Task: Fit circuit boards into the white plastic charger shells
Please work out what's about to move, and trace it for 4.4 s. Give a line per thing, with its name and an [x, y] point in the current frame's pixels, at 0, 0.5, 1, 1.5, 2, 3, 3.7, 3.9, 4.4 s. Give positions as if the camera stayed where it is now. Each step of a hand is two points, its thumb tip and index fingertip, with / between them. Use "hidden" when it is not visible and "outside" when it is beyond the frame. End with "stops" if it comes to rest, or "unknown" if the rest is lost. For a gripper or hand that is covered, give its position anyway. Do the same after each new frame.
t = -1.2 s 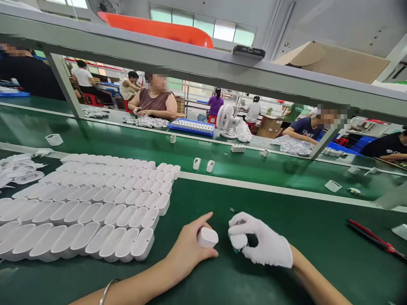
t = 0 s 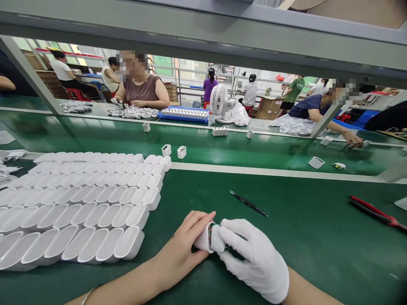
white plastic charger shell: [203, 237] [205, 238] [206, 244] [213, 250] [207, 234] stops
green circuit board with white pad: hidden [213, 238] [214, 246] [215, 250] [208, 234] stops
black tweezers: [249, 203] [249, 203] [249, 203] [249, 203] [241, 200] [233, 222] stops
left hand: [202, 245]/[218, 215] [214, 251]/[218, 221] [210, 247]/[220, 225] [220, 268]/[229, 231] [212, 239]/[212, 209] [215, 239]/[213, 214] stops

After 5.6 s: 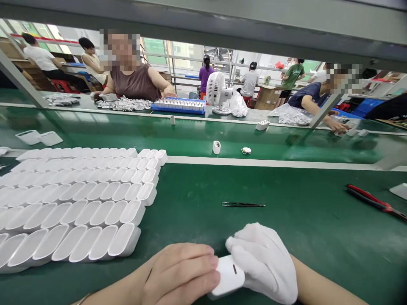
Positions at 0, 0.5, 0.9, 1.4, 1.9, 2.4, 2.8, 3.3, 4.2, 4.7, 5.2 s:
white plastic charger shell: [226, 276] [223, 264] [220, 251] [206, 241] [207, 247] [209, 249] [203, 241] [205, 240] [206, 240] [185, 216] [184, 218]
green circuit board with white pad: hidden hidden [223, 267] [216, 245] [220, 248] [223, 249] [222, 244] [221, 246] [219, 243] [186, 216] [184, 219]
left hand: [198, 290]/[219, 274] [217, 273]/[229, 245] [222, 289]/[221, 230] [219, 265]/[211, 227] [215, 259]/[216, 226] [211, 260]/[217, 235] [214, 252]/[214, 226] [211, 243]/[216, 222] [214, 246]/[217, 222] [190, 223]/[197, 205] [184, 225]/[195, 201]
right hand: [240, 270]/[226, 255] [227, 272]/[228, 249] [222, 274]/[223, 262] [224, 247]/[218, 237] [228, 252]/[224, 252] [233, 258]/[231, 251] [238, 251]/[233, 248] [237, 251]/[232, 248] [229, 249]/[224, 249] [167, 148]/[164, 139] [173, 143]/[175, 144]

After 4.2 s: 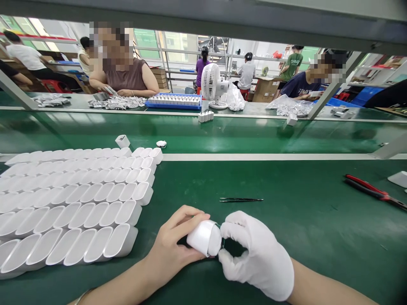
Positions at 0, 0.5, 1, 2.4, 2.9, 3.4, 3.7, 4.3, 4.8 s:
white plastic charger shell: [202, 238] [181, 215] [179, 217] [214, 234] [231, 290] [220, 277] [209, 240] [222, 252] [221, 252]
green circuit board with white pad: [215, 241] [181, 215] [179, 217] [217, 247] [218, 248] [218, 250] [218, 251] [225, 267] [223, 269]
left hand: [211, 243]/[213, 220] [185, 222]/[194, 203] [179, 224]/[190, 199] [213, 255]/[214, 215] unknown
right hand: [226, 246]/[221, 246] [162, 146]/[159, 136] [168, 141]/[170, 142] [217, 258]/[213, 213] [231, 275]/[239, 285] [225, 272]/[218, 264] [220, 256]/[214, 223] [220, 279]/[237, 261] [218, 281]/[232, 264]

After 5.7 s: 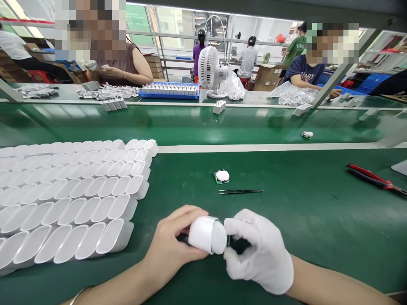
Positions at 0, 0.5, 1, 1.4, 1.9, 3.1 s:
white plastic charger shell: [202, 234] [199, 227] [200, 228] [199, 226] [204, 229] [219, 253]
left hand: [204, 244]/[209, 221] [206, 238]/[208, 213] [207, 238]/[210, 214] [208, 237]/[210, 212] [214, 253]/[213, 211] [199, 264]/[215, 259]
right hand: [235, 242]/[225, 237] [236, 239]/[226, 236] [236, 238]/[227, 235] [236, 239]/[230, 241] [218, 242]/[220, 211] [226, 237]/[214, 224]

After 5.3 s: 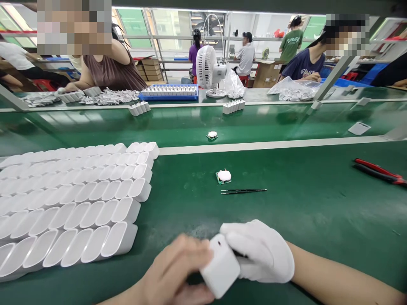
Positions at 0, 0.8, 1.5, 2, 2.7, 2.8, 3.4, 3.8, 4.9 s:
white plastic charger shell: [219, 266] [197, 227] [171, 221] stops
white plastic charger shell: [140, 189] [140, 189] [161, 183] [188, 208] [192, 220] [192, 223] [190, 219] [192, 220] [193, 238]
green circuit board with white pad: hidden [224, 228] [230, 231] [234, 233] stops
green circuit board with white pad: [212, 136] [212, 136] [212, 136] [212, 136] [212, 136] [246, 170] [234, 165] [244, 171] [196, 280]
right hand: [226, 258]/[222, 253] [234, 222]/[227, 228] [172, 141]/[176, 138] [251, 168]/[248, 161] [256, 172]/[247, 159] [251, 166]/[252, 155] [241, 167]/[234, 159] [246, 174]/[248, 169] [220, 247]/[215, 250]

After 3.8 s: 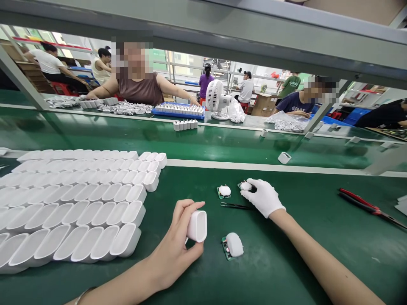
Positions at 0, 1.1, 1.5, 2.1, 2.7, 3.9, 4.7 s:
white plastic charger shell: [178, 226] [178, 226] [178, 226] [178, 226] [178, 226] [184, 237] [195, 220]
white plastic charger shell: [197, 226] [203, 236] [206, 238] [217, 249] [211, 245] hidden [236, 152]
green circuit board with white pad: [245, 186] [219, 250] [216, 246] [218, 250] hidden hidden hidden
left hand: [196, 237]/[206, 207] [199, 241]/[206, 213] [198, 236]/[211, 214] [214, 252]/[222, 223] [223, 264]/[212, 211] [184, 252]/[197, 212] [204, 237]/[203, 213]
right hand: [244, 191]/[246, 187] [223, 249]/[223, 246] [220, 249]/[217, 250] [211, 253]/[207, 228] [213, 253]/[201, 232] unknown

